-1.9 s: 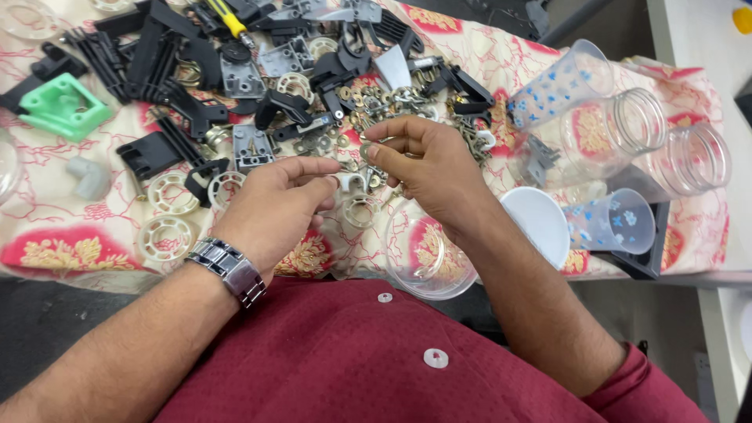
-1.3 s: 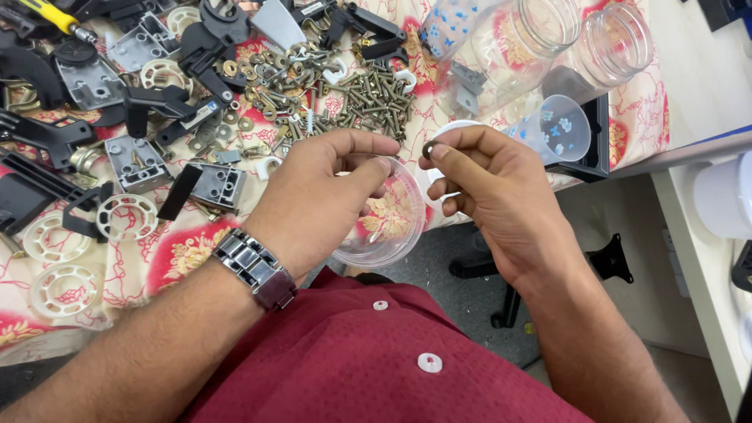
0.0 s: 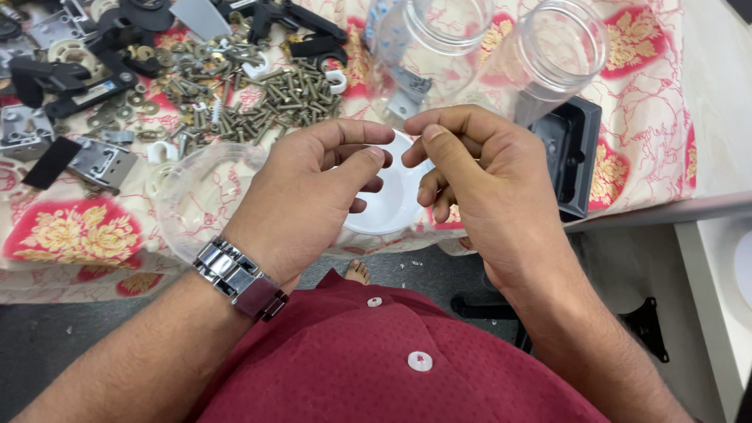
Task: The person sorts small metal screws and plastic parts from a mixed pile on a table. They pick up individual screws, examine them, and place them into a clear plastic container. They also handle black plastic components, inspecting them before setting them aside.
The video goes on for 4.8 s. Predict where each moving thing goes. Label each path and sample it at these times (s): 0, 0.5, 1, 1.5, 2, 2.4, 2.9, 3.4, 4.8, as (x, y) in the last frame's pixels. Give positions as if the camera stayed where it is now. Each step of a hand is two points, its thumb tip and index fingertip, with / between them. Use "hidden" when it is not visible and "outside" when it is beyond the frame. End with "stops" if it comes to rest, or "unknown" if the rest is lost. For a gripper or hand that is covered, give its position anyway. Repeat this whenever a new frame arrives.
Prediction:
small stack of metal washers: (106, 119) (106, 119) (160, 122) (202, 124) (212, 127) (190, 119) (218, 122) (283, 124) (412, 142)
left hand: (380, 155)/(393, 141) (223, 159)/(245, 141) (139, 177)/(165, 159) (140, 180)/(167, 167) (159, 175)/(183, 161) (170, 143)/(192, 128) (238, 127)/(255, 113) (292, 122)/(299, 114) (400, 149)/(415, 118)
right hand: (432, 135)/(411, 133) (271, 125)/(263, 121) (221, 132)/(225, 117) (221, 132)/(237, 93) (237, 124)/(235, 104) (236, 109)/(226, 98) (276, 113)/(276, 94) (337, 120)/(343, 107) (437, 138)/(417, 131)

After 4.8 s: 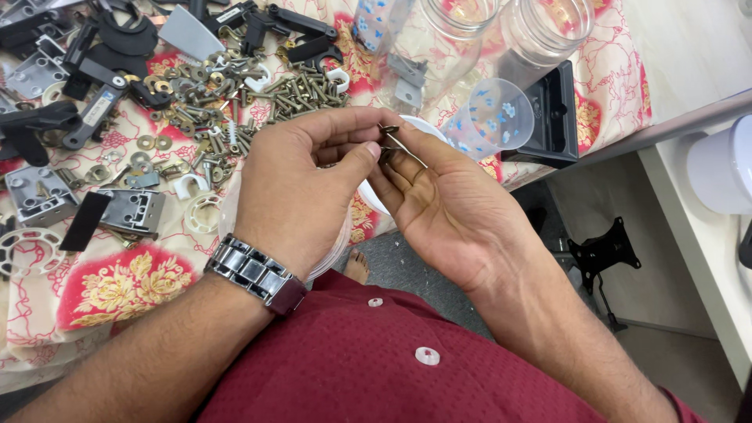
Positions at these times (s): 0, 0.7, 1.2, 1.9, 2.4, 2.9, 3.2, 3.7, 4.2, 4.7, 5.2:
small stack of metal washers: (389, 136) (495, 117) (501, 121) (504, 126) (492, 99) (483, 117) (486, 107) (484, 119) hidden hidden hidden
grey corner bracket: (132, 211) (132, 211) (132, 211) (132, 211) (132, 211) (132, 211) (132, 211) (132, 211) (132, 211) (132, 211) (113, 227)
left hand: (374, 145)/(383, 110) (403, 122)/(410, 115) (392, 100)/(396, 93) (398, 109)/(400, 101) (397, 108)/(401, 102) (403, 110)/(416, 102) (405, 114)/(417, 106) (399, 119)/(412, 111) (384, 120)/(396, 110) (309, 132)/(324, 118) (157, 181)/(178, 162)
right hand: (409, 126)/(386, 123) (504, 101)/(488, 94) (499, 101)/(483, 76) (503, 88)/(488, 83) (501, 90)/(493, 70) (491, 105)/(475, 77) (491, 102)/(482, 67) (494, 109)/(484, 70) (493, 104)/(478, 61) (445, 95)/(420, 71) (317, 134)/(300, 119)

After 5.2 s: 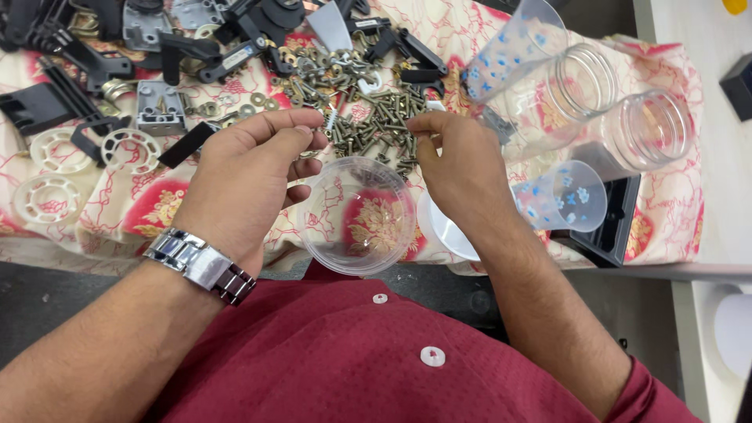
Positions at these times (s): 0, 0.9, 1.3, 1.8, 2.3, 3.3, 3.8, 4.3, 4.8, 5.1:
grey corner bracket: (239, 159) (230, 171) (259, 147) (343, 141) (470, 145) (552, 93) (521, 115) (493, 132) stops
left hand: (304, 135)/(320, 125) (211, 182)/(198, 157) (237, 188)/(231, 145) (315, 147)/(334, 146) (466, 117)/(465, 131) (504, 137)/(497, 101) (506, 134)/(498, 101) (487, 137)/(485, 115) (385, 154)/(390, 140) (300, 177)/(310, 161)
right hand: (424, 141)/(411, 124) (267, 185)/(249, 160) (267, 146)/(277, 148) (388, 121)/(361, 116) (435, 186)/(471, 114) (537, 120)/(574, 75) (529, 118)/(565, 67) (525, 106)/(536, 79) (423, 124)/(421, 105) (355, 160)/(353, 142)

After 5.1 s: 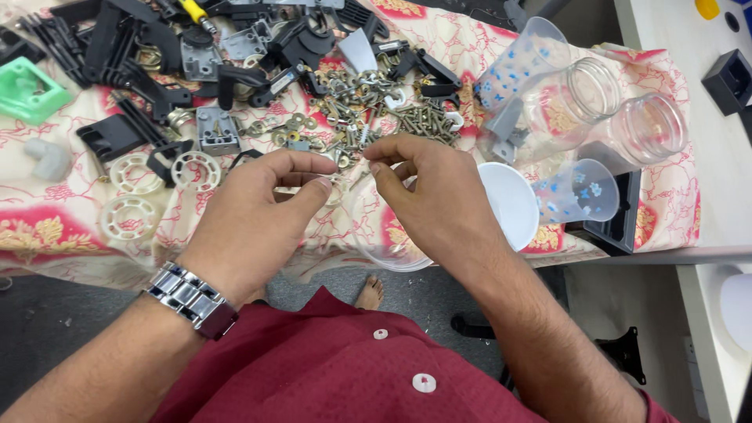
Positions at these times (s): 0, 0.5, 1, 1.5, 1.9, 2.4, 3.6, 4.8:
black angled plastic mount: (239, 81) (239, 81) (255, 81) (283, 111) (321, 124) (305, 140) outside outside
flat black plastic angle piece: (167, 159) (167, 159) (167, 159) (167, 159) (167, 159) (167, 159) hidden (251, 182)
left hand: (328, 187)/(334, 172) (253, 188)/(263, 173) (227, 187)/(242, 172) (295, 142)/(286, 84) (343, 166)/(345, 121) (292, 116)/(306, 167) (167, 174)/(213, 180) (203, 206)/(215, 185)
right hand: (377, 170)/(373, 153) (298, 179)/(290, 136) (299, 127)/(291, 88) (336, 135)/(321, 119) (375, 134)/(345, 138) (332, 150)/(325, 91) (10, 100)/(38, 61) (253, 203)/(263, 163)

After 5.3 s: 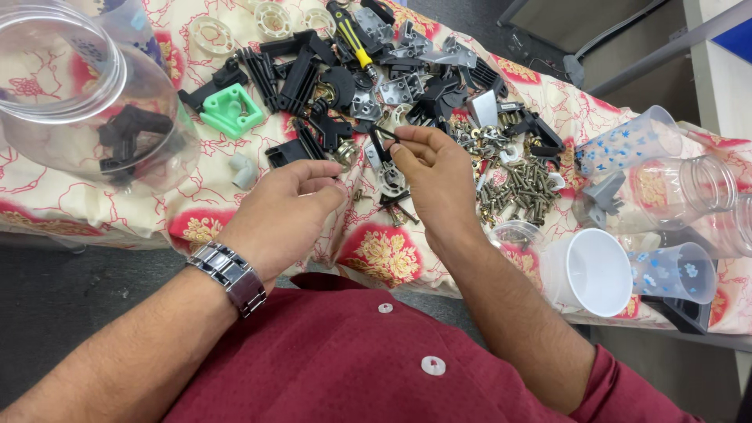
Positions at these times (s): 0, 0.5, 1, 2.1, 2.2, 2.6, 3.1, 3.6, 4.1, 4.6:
flat black plastic angle piece: (382, 142) (339, 117) (260, 93) (54, 137) (54, 137) (54, 137) hidden hidden hidden hidden
black plastic arm with white label: (308, 141) (308, 141) (308, 141) (336, 144) (339, 129) (347, 127) (389, 145) (402, 151) (402, 155) (338, 156)
left hand: (337, 191)/(338, 170) (326, 117)/(333, 113) (283, 164)/(318, 173) (304, 172)/(323, 173) (306, 175)/(321, 165) (303, 126)/(293, 80) (344, 138)/(352, 127) (369, 151)/(364, 124) (358, 162)/(354, 142) (317, 210)/(330, 174)
right hand: (392, 147)/(394, 133) (380, 112)/(361, 103) (310, 92)/(303, 74) (338, 163)/(351, 144) (343, 150)/(351, 133) (383, 120)/(351, 130) (433, 136)/(398, 137) (452, 150)/(435, 128) (442, 163)/(440, 117) (364, 156)/(354, 107)

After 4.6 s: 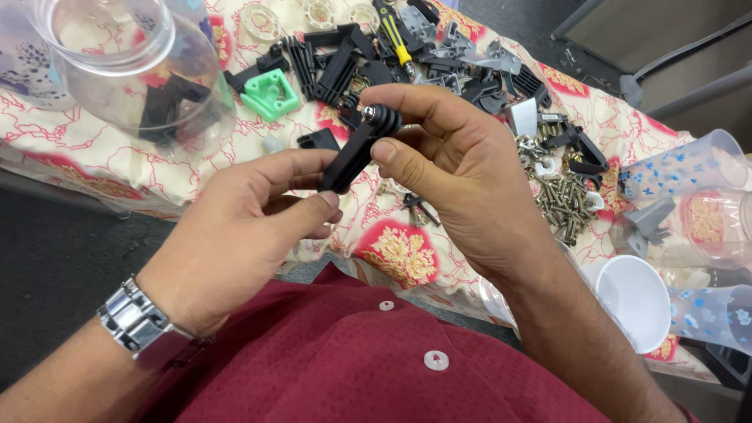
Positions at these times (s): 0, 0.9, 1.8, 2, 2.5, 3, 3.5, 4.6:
black plastic arm with white label: (357, 149) (178, 92) hidden hidden hidden hidden hidden hidden
green plastic corner block: (269, 95) (269, 95) (269, 95) (269, 95) (286, 115) (401, 115) (420, 143) (263, 99)
left hand: (329, 201)/(348, 167) (291, 200)/(313, 185) (310, 167)/(307, 135) (279, 143)/(274, 102) (269, 128)/(283, 104) (381, 137)/(388, 116) (385, 144)/(402, 147) (403, 149)/(407, 178)
right hand: (382, 150)/(379, 100) (225, 93)/(238, 20) (389, 207)/(384, 184) (396, 201)/(392, 178) (399, 190)/(392, 169) (385, 178)/(406, 117) (404, 183)/(425, 111) (409, 173)/(408, 162)

